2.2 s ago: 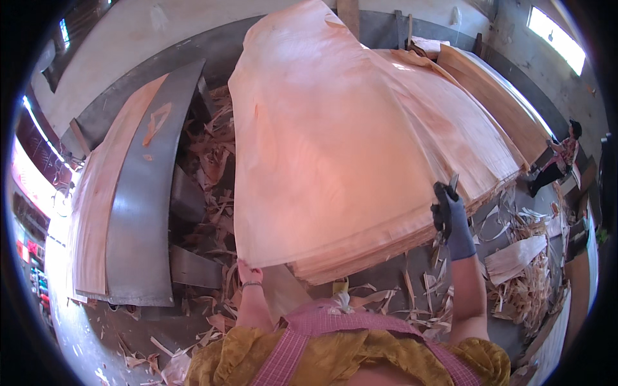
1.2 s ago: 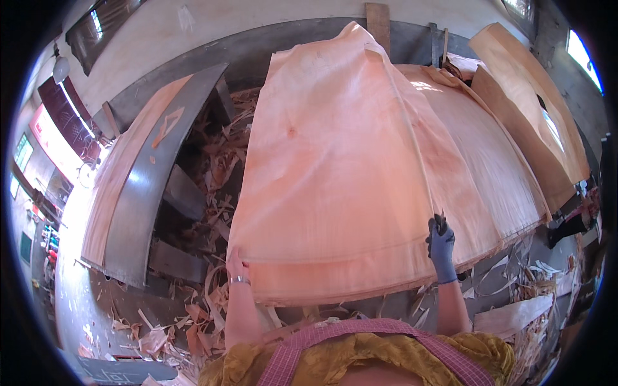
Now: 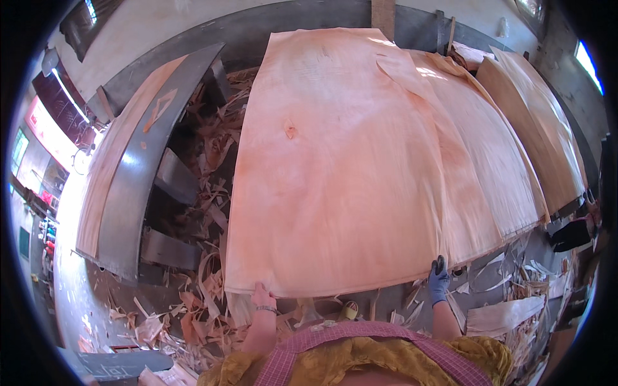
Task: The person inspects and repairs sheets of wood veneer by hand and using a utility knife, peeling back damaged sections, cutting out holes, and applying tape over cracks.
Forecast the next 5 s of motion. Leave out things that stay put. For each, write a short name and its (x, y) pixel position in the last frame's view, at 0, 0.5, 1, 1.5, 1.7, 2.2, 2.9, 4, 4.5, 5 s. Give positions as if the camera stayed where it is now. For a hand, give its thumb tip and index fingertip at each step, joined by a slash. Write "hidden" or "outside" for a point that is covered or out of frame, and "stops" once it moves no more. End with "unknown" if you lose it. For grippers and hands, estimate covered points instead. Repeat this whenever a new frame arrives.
large wood veneer sheet: (333, 169) (330, 172) (328, 215) (330, 215) (330, 218) (335, 222) (346, 183) (357, 175) stops
long thin bamboo stick: (439, 198) (435, 191) (428, 215) (430, 217) (429, 218) (433, 223) (445, 198) (536, 256) (362, 179) (125, 196)
utility knife: (440, 263) (438, 250) (433, 259) (431, 264) (430, 266) (432, 270) (446, 288) (514, 330) (366, 319) (171, 256)
left hand: (258, 280)/(258, 282) (252, 269)/(256, 273) (256, 282)/(257, 287) (253, 285)/(257, 289) (253, 287)/(258, 289) (257, 286)/(254, 290) (329, 300)/(329, 273) (323, 293)/(325, 270) (239, 354)/(237, 345) (176, 340)/(174, 335)
right hand: (435, 260)/(442, 253) (433, 249)/(440, 242) (429, 257)/(435, 247) (426, 263)/(433, 254) (426, 263)/(432, 255) (427, 266)/(434, 257) (441, 285)/(444, 287) (513, 324)/(516, 325) (360, 314)/(363, 315) (166, 260)/(172, 265)

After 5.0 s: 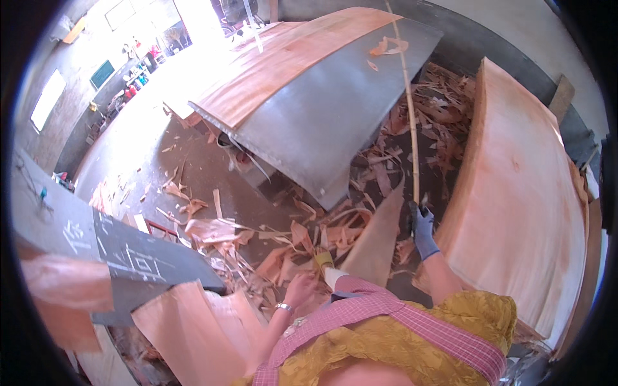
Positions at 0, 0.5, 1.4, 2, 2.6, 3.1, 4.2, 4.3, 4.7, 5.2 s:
large cracked wood veneer sheet: (280, 63) (280, 63) (280, 63) (280, 63) (261, 74) (243, 68) (250, 71) (256, 74) (247, 79) (276, 72)
long thin bamboo stick: (410, 106) (359, 97) (272, 94) (245, 79) (242, 74) (205, 109) (239, 77) (254, 87) (259, 163) (288, 152)
utility knife: (424, 206) (348, 195) (252, 140) (246, 112) (244, 98) (216, 67) (248, 62) (262, 73) (277, 147) (302, 140)
left hand: (315, 287)/(312, 279) (242, 221)/(243, 216) (219, 131)/(224, 136) (205, 118)/(201, 123) (205, 110)/(200, 115) (202, 111)/(201, 116) (187, 91)/(200, 93) (181, 97)/(194, 97) (180, 120)/(184, 121) (212, 104)/(213, 106)
right hand: (413, 205)/(413, 213) (343, 189)/(341, 194) (245, 135)/(250, 137) (242, 112)/(258, 112) (241, 99)/(251, 95) (210, 70)/(219, 67) (248, 64)/(247, 67) (262, 75)/(260, 77) (270, 147)/(272, 149) (294, 138)/(297, 143)

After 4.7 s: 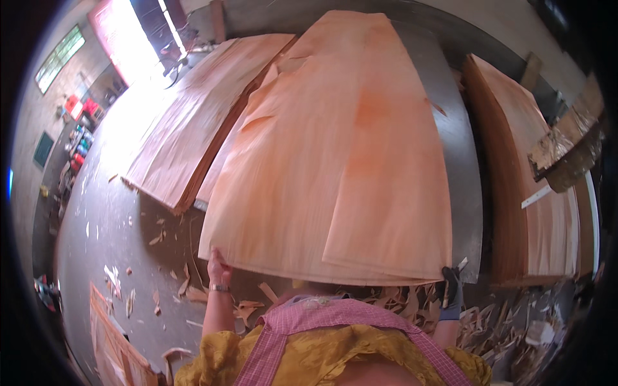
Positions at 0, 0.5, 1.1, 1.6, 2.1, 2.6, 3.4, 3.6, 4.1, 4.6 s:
large cracked wood veneer sheet: (338, 164) (359, 140) (368, 145) (382, 185) (397, 181) (393, 160) (372, 184) (384, 156) (375, 150) (375, 150)
long thin bamboo stick: (446, 289) (442, 258) (448, 267) (466, 260) (481, 253) (479, 271) (470, 212) (450, 195) (343, 165) (289, 135)
utility knife: (460, 267) (452, 239) (457, 253) (481, 266) (488, 261) (475, 300) (471, 273) (457, 263) (374, 239) (448, 251)
left hand: (211, 247)/(217, 245) (254, 202)/(255, 206) (263, 210)/(265, 216) (298, 230)/(299, 236) (306, 229)/(307, 232) (307, 227)/(309, 229) (311, 228)/(311, 233) (317, 230)/(318, 234) (349, 216)/(354, 224) (378, 189)/(372, 176)
right hand: (445, 268)/(447, 269) (442, 239)/(443, 242) (452, 250)/(450, 256) (477, 257)/(473, 267) (484, 255)/(481, 264) (472, 294)/(468, 299) (469, 269)/(464, 276) (453, 257)/(448, 265) (371, 241)/(368, 244) (440, 244)/(434, 254)

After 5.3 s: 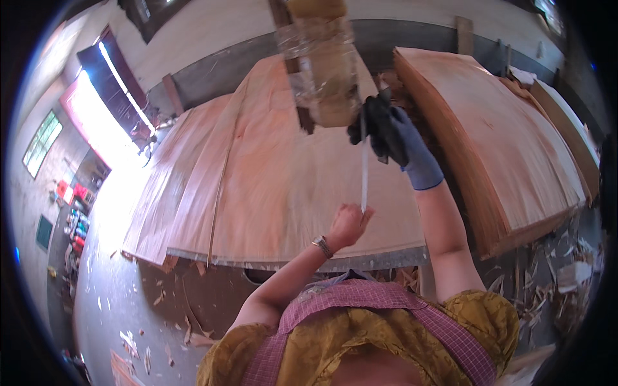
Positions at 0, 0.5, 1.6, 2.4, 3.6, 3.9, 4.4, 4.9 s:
utility knife: (384, 99) (417, 165) (316, 233) (268, 164) (251, 188) (251, 184) (264, 142) (264, 133)
white perforated tape strip: (364, 169) (361, 218) (290, 266) (246, 166) (240, 170) (240, 169) (248, 155) (251, 134)
left hand: (368, 212)/(365, 214) (329, 249)/(336, 239) (295, 218)/(304, 226) (241, 162)/(241, 165) (243, 163)/(247, 158) (241, 165)/(246, 163) (252, 158)/(254, 147) (257, 163)/(257, 147)
right hand: (369, 106)/(359, 123) (390, 174)/(385, 177) (301, 233)/(307, 204) (262, 170)/(265, 176) (242, 189)/(243, 194) (243, 186)/(244, 189) (259, 150)/(260, 154) (259, 136)/(260, 137)

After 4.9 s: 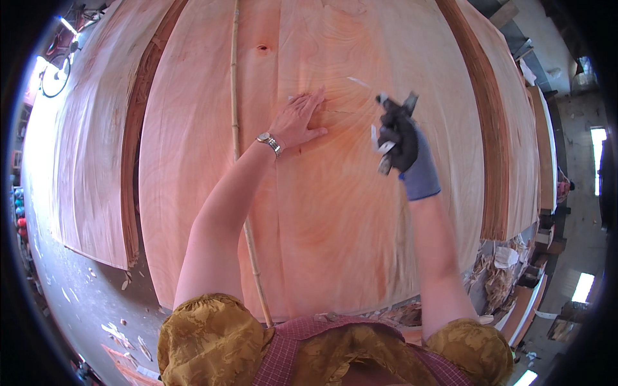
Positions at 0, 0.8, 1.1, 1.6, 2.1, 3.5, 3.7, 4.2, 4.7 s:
utility knife: (408, 108) (367, 166) (379, 150) (422, 125) (398, 116) (383, 97) (383, 98) (386, 101) (421, 107)
white perforated tape strip: (367, 89) (345, 140) (356, 147) (391, 135) (368, 127) (332, 110) (353, 112) (334, 109) (336, 109)
left hand: (326, 129)/(324, 91) (335, 120)/(341, 110) (333, 131)/(340, 124) (346, 114)/(346, 123) (336, 111)/(333, 113) (287, 108)/(271, 104) (339, 120)/(339, 103) (382, 136)/(379, 116) (382, 136)/(382, 114)
right hand: (393, 106)/(382, 102) (351, 167)/(347, 171) (369, 159)/(366, 161) (402, 138)/(395, 138) (394, 134)/(391, 136) (373, 111)/(380, 115) (372, 111)/(382, 115) (379, 108)/(381, 111) (415, 112)/(418, 110)

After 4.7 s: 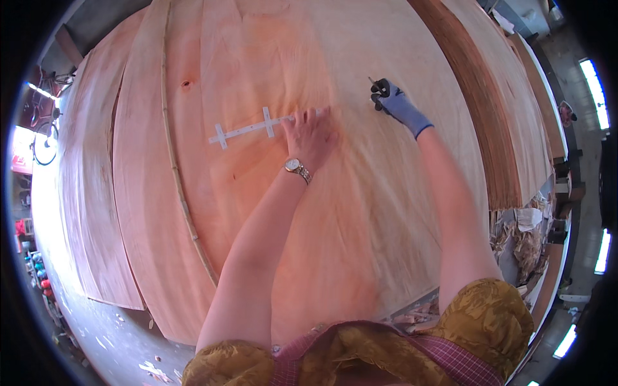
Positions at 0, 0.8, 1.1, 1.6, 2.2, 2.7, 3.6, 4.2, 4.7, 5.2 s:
long thin bamboo stick: (172, 154) (172, 154) (172, 154) (319, 152) (530, 199) (544, 159) (541, 124) (541, 124) hidden hidden
utility knife: (377, 87) (454, 233) (469, 226) (477, 225) (514, 249) (540, 205) (508, 94) (502, 93) (463, 57) (428, 47)
left hand: (332, 134)/(326, 109) (296, 164)/(284, 133) (239, 316)/(219, 313) (354, 298)/(352, 295) (474, 256)/(473, 243) (478, 227)/(475, 213) (475, 164)/(466, 162) (473, 91)/(463, 85) (429, 77)/(423, 74) (460, 104)/(460, 106)
right hand: (370, 95)/(376, 91) (453, 233)/(456, 223) (469, 227)/(474, 228) (478, 227)/(477, 228) (513, 250)/(516, 242) (537, 204)/(541, 200) (508, 94)/(509, 94) (503, 95)/(502, 91) (465, 59)/(459, 52) (423, 44)/(420, 46)

